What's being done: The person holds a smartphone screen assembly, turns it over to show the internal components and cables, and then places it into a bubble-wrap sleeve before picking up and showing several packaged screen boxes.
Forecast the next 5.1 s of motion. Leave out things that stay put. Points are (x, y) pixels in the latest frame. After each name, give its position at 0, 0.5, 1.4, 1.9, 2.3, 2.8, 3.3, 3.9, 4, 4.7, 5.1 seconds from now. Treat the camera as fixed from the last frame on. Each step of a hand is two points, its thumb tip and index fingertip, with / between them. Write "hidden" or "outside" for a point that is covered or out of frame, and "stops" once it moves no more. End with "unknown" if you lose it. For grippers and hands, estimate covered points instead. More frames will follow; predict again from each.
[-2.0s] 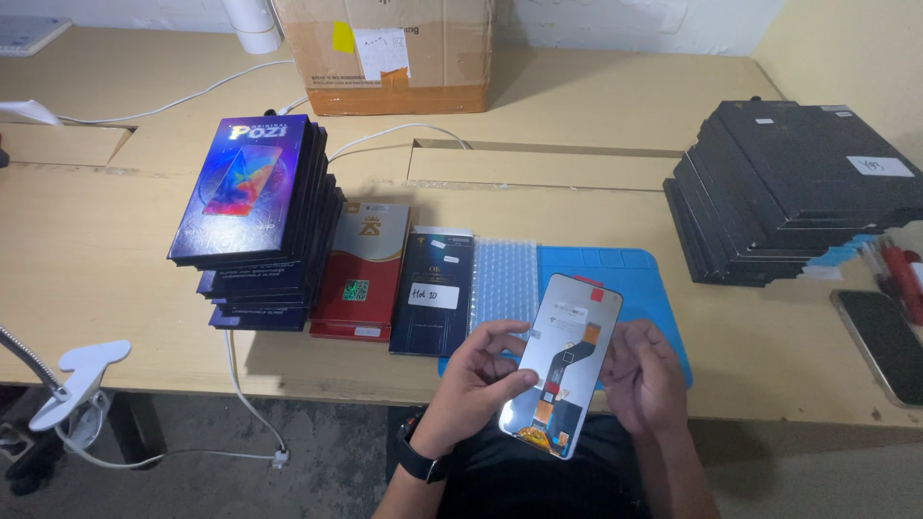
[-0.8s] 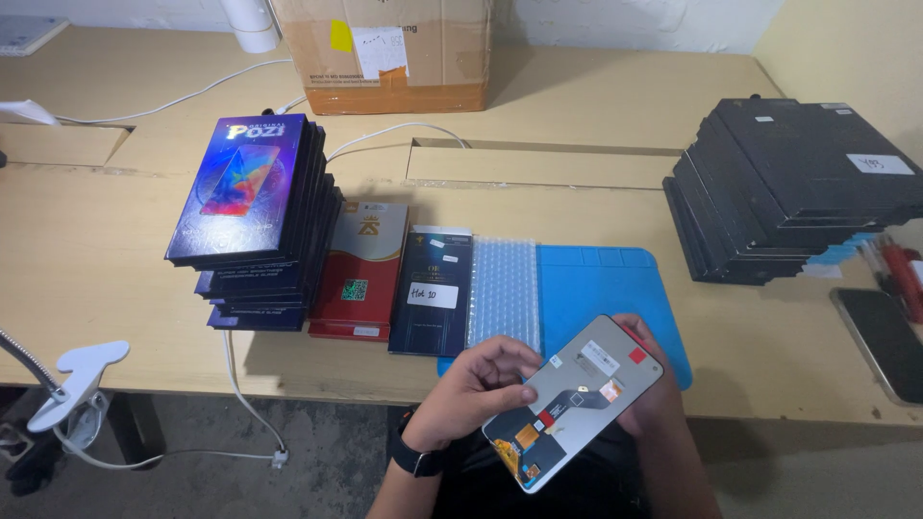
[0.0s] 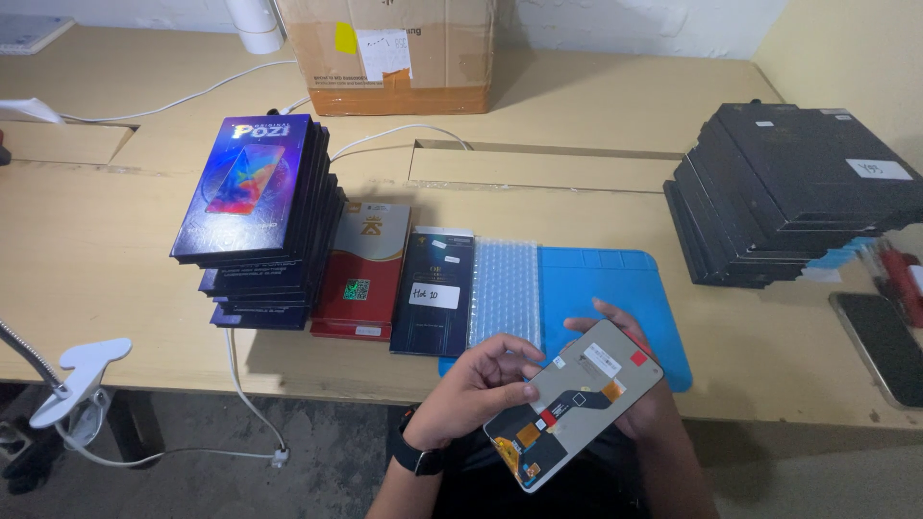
smartphone screen assembly: (573, 404) (575, 373) (567, 322) (569, 331) (570, 332) (569, 332) (565, 300) (594, 327) (596, 328) (615, 327) (625, 323)
bubble-wrap sleeve: (506, 296) (506, 296) (506, 296) (506, 296) (506, 296) (506, 296) (506, 296) (506, 296) (506, 296) (513, 291) (528, 301)
left hand: (532, 388)/(541, 362) (457, 329)/(527, 339) (511, 354)/(519, 329) (513, 358)/(524, 327) (515, 357)/(525, 330) (515, 359)/(526, 332) (525, 357)/(536, 326) (536, 380)/(559, 363) (535, 381)/(557, 352) (557, 366)/(545, 330) (537, 361)/(550, 342)
right hand: (608, 365)/(598, 304) (618, 362)/(632, 349) (646, 339)/(637, 330) (638, 332)/(621, 306) (672, 327)/(633, 310) (657, 324)/(620, 303) (615, 348)/(588, 304) (615, 347)/(594, 313) (619, 349)/(601, 310) (622, 346)/(625, 303) (631, 343)/(635, 299)

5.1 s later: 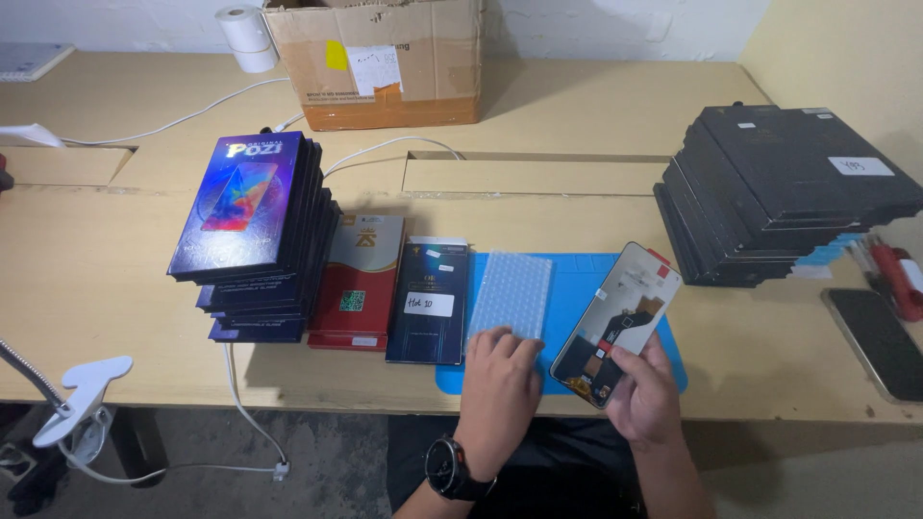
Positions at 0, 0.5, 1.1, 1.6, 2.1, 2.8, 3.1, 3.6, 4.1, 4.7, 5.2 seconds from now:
smartphone screen assembly: (616, 324) (668, 299) (688, 311) (661, 317) (628, 335) (608, 348) (617, 328) (626, 327) (635, 328) stops
bubble-wrap sleeve: (509, 306) (516, 305) (567, 369) (596, 358) (596, 347) (605, 343) (616, 329) (628, 327) stops
black screen box labeled Hot 10: (428, 301) (428, 301) (428, 301) (428, 301) (428, 301) (428, 301) (428, 301) (428, 301) (431, 299) (498, 345) (528, 363)
left hand: (530, 365)/(542, 345) (565, 320)/(520, 265) (574, 414)/(589, 304) (610, 411)/(610, 311) (612, 395)/(610, 306) (616, 382)/(612, 291) (651, 363)/(598, 261) (581, 340)/(579, 287) (481, 334)/(450, 284) (548, 399)/(520, 339) (528, 358)/(519, 290)
right hand: (621, 344)/(625, 300) (655, 321)/(669, 286) (687, 329)/(696, 302) (661, 327)/(668, 302) (678, 340)/(672, 302) (663, 354)/(669, 312) (639, 379)/(610, 338) (626, 354)/(627, 321) (638, 353)/(639, 327) (635, 349)/(638, 319) (636, 347)/(643, 318)

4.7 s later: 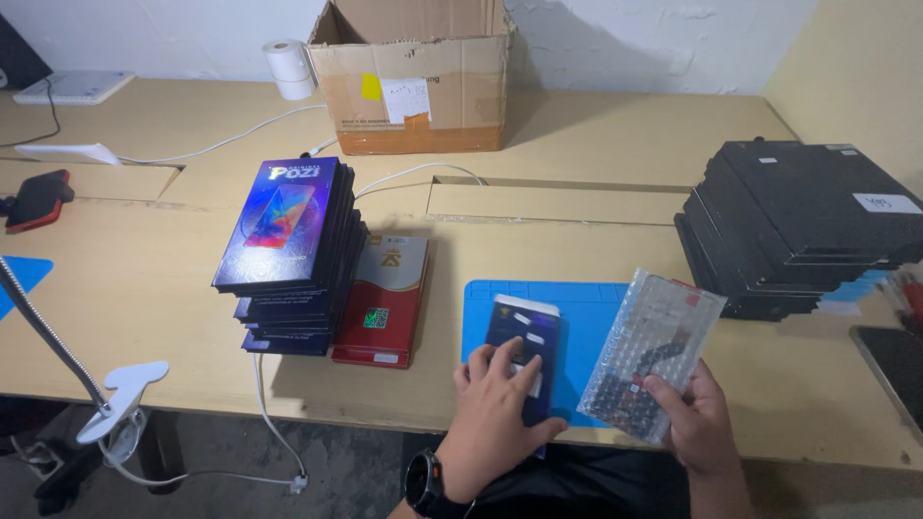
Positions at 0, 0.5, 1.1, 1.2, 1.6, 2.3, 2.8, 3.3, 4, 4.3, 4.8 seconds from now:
smartphone screen assembly: (652, 358) (652, 357) (640, 342) (657, 341) (729, 438) (754, 357) (755, 349) (684, 333) (602, 344) hidden hidden
bubble-wrap sleeve: (652, 359) (652, 358) (640, 343) (657, 342) (729, 438) (754, 357) (755, 349) (684, 333) (602, 344) hidden hidden
black screen box labeled Hot 10: (516, 368) (545, 387) (507, 316) (523, 322) (584, 347) (596, 362) (603, 366) (594, 364) (576, 366) (558, 355) (546, 354)
left hand: (565, 425)/(538, 362) (546, 382)/(538, 314) (495, 321)/(457, 258) (510, 328)/(476, 272) (544, 363)/(570, 324) (560, 369)/(582, 336) (555, 372)/(574, 333) (553, 366)/(563, 325) (545, 375)/(552, 333) (531, 369)/(522, 326) (525, 366)/(507, 329)
right hand: (654, 378)/(656, 348) (655, 376)/(662, 347) (640, 354)/(645, 332) (652, 359)/(662, 333) (702, 443)/(709, 434) (713, 362)/(726, 345) (693, 363)/(692, 344) (631, 364)/(636, 320) (636, 359)/(650, 340) (602, 362)/(591, 337) (631, 335)/(589, 324)

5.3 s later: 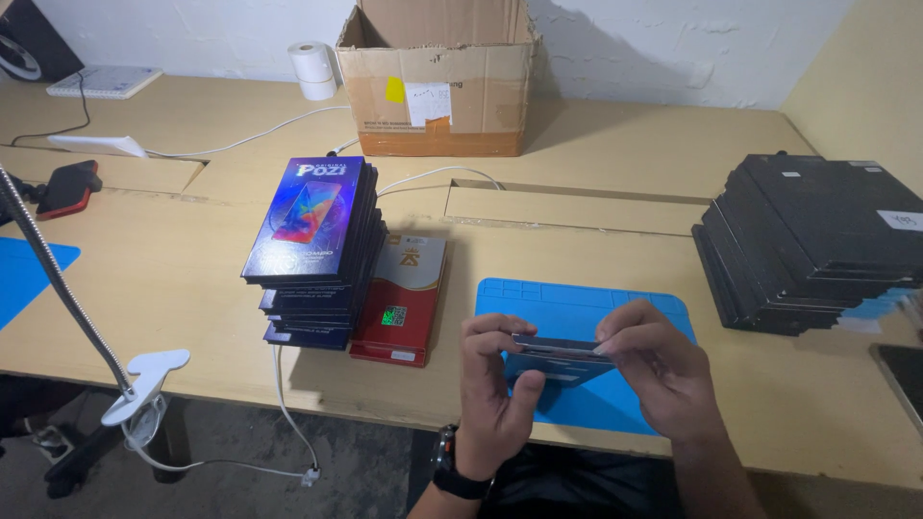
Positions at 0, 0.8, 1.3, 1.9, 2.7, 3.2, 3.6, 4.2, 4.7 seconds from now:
black screen box labeled Hot 10: (560, 363) (560, 358) (562, 354) (550, 322) (538, 300) (541, 303) (832, 272) outside outside
left hand: (530, 371)/(518, 350) (524, 328)/(528, 329) (530, 326)/(528, 318) (516, 332)/(500, 283) (531, 352)/(517, 313) (546, 372)/(528, 319) (561, 379)/(561, 354) (544, 380)/(542, 364) (556, 376)/(553, 353)
right hand: (618, 349)/(606, 353) (617, 328)/(608, 330) (618, 324)/(611, 321) (560, 357)/(570, 307) (550, 365)/(581, 295) (541, 380)/(572, 298) (770, 374)/(879, 305) outside outside

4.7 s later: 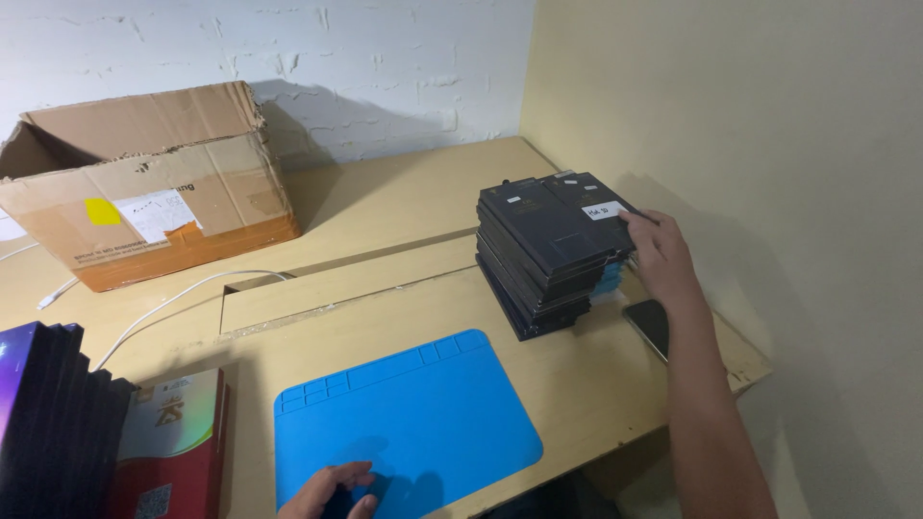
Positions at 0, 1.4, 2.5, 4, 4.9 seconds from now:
black screen box labeled Hot 10: (597, 209) hidden hidden hidden (572, 232)
red and silver screen box: (166, 454) (255, 398) (192, 469) (229, 474) (255, 479)
left hand: (378, 494)/(372, 464) (295, 488)/(238, 461) outside outside outside
right hand: (638, 218)/(619, 214) (419, 489)/(405, 448) outside/(355, 499) outside/(352, 508) (368, 512)/(355, 447)

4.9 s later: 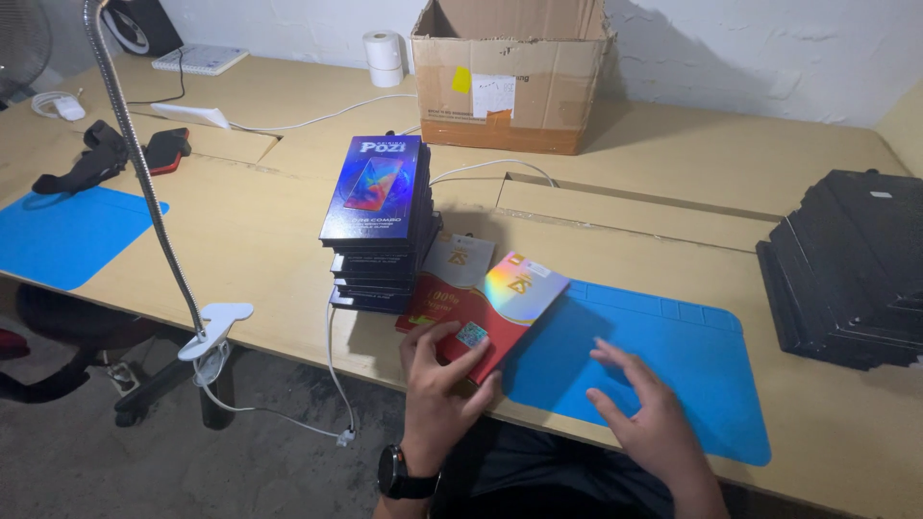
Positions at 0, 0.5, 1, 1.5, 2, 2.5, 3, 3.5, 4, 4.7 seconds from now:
red and silver screen box: (498, 317) (617, 355) (650, 373) (652, 370) (630, 369) (609, 373) (615, 374) (614, 378) (606, 386) (564, 361)
red and silver inner box: hidden hidden hidden hidden hidden hidden hidden hidden (716, 391) (701, 372)
left hand: (497, 372)/(488, 344) (557, 398)/(571, 348) (592, 444)/(606, 351) (594, 424)/(604, 368) (543, 365)/(574, 370) (522, 357)/(550, 348) (529, 361)/(558, 344) (534, 360)/(551, 350) (545, 365)/(563, 353) (488, 332)/(507, 326)
right hand: (591, 390)/(595, 337) (686, 366)/(701, 328) (723, 376)/(732, 347) (750, 377)/(729, 344) (699, 388)/(704, 348) (707, 386)/(696, 365) (704, 391)/(695, 371) (696, 401)/(692, 377) (697, 405)/(686, 383) (755, 378)/(732, 364)

